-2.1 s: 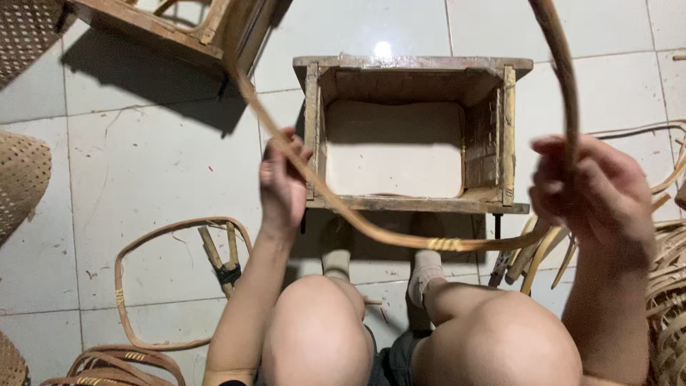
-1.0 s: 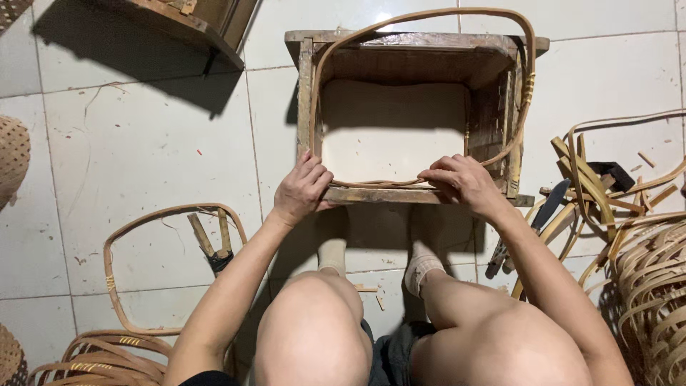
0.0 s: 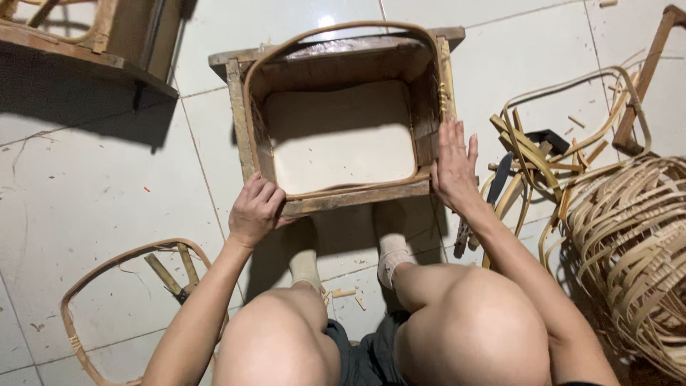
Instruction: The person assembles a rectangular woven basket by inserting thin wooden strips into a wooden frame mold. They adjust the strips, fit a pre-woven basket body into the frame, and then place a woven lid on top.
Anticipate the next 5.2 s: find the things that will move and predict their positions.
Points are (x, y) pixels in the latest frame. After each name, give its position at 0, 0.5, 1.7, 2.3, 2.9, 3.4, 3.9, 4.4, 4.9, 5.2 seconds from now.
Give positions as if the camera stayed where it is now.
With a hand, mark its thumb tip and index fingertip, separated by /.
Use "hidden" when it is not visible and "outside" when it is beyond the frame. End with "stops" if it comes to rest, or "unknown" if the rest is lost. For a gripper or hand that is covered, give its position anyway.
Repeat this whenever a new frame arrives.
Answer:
rounded rectangular rattan hoop: (345, 109) (344, 107) (351, 138) (343, 142) (342, 146) (337, 146) (352, 147) (359, 143) stops
left hand: (293, 209)/(279, 193) (290, 206)/(276, 192) (305, 240)/(288, 215) (323, 76)/(336, 42) (330, 91)/(339, 90) (330, 91)/(335, 88) (261, 111)/(251, 96) (254, 126)/(240, 124) (259, 124)/(242, 125) (282, 107)/(255, 78)
right hand: (438, 162)/(448, 121) (442, 185)/(432, 160) (346, 62)/(331, 61) (353, 80)/(342, 63) (445, 105)/(433, 52) (437, 100)/(432, 53) (347, 94)/(334, 83) (349, 99)/(339, 94) (349, 102)/(341, 95) (340, 115)/(338, 109)

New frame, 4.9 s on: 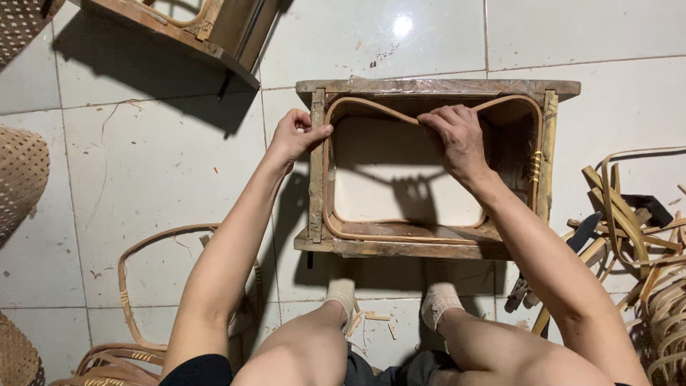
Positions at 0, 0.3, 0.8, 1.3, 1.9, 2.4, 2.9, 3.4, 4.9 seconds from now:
rounded rectangular rattan hoop: (432, 169) (428, 171) (414, 176) (412, 174) (409, 168) (407, 168) (414, 172) (407, 171) (428, 165)
left hand: (328, 128)/(310, 125) (356, 117)/(337, 85) (437, 130)/(415, 83) (436, 115)/(416, 86) (417, 249)/(417, 236) (418, 249)/(416, 239) (412, 136)/(423, 124) (411, 97)/(408, 106) (409, 254)/(410, 221)
right hand: (429, 125)/(422, 117) (416, 138)/(415, 130) (387, 249)/(396, 242) (381, 246)/(392, 238) (514, 237)/(519, 246) (514, 239)/(497, 243) (507, 178)/(499, 161) (528, 113)/(516, 100) (441, 249)/(430, 230)

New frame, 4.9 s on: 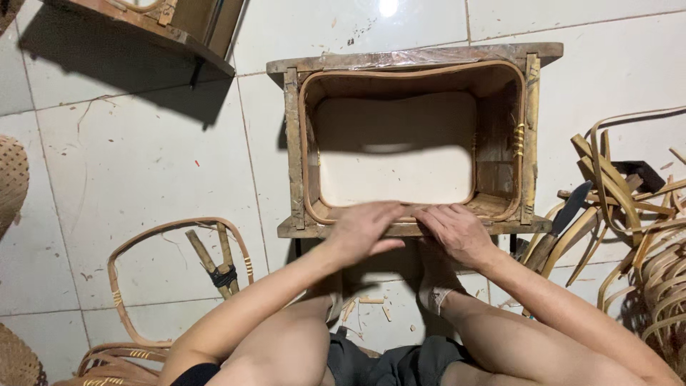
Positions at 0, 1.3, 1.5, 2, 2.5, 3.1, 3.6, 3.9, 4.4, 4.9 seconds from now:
rounded rectangular rattan hoop: (413, 144) (414, 145) (410, 143) (408, 129) stops
open-weave bamboo band: (11, 182) (11, 182) (11, 182) (11, 182) (11, 182) (11, 182) outside (112, 164) outside (474, 85)
wide woven bamboo band: (17, 358) (17, 358) (17, 358) (17, 358) (17, 358) (17, 358) outside outside outside (29, 292)
left hand: (398, 235)/(397, 202) (307, 92)/(306, 82) (314, 91)/(313, 74) (417, 212)/(419, 190) (396, 155)/(391, 115) (2, 175)/outside (58, 132)/(59, 122) (154, 211)/(136, 171) outside (367, 189)/(390, 179)
right hand: (430, 228)/(418, 209) (404, 71)/(401, 61) (410, 74)/(403, 50) (431, 198)/(433, 187) (451, 181)/(455, 154) (496, 95)/(499, 86) unknown

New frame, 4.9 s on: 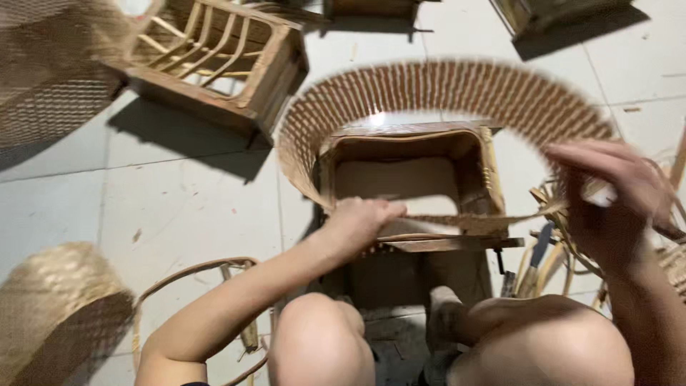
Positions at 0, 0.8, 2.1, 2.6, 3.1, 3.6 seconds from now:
open-weave bamboo band: (450, 145) (414, 204) (367, 208) (410, 208) (405, 215) (397, 217)
left hand: (382, 218)/(399, 210) (386, 166)/(402, 141) (257, 181)/(252, 162) (330, 182)/(320, 165) (327, 191)/(316, 181) (337, 182)/(337, 200)
right hand: (538, 170)/(541, 147) (420, 173)/(419, 160) (396, 193)/(386, 183) (433, 181)/(416, 176) (422, 194)/(403, 195) (388, 196)/(392, 204)

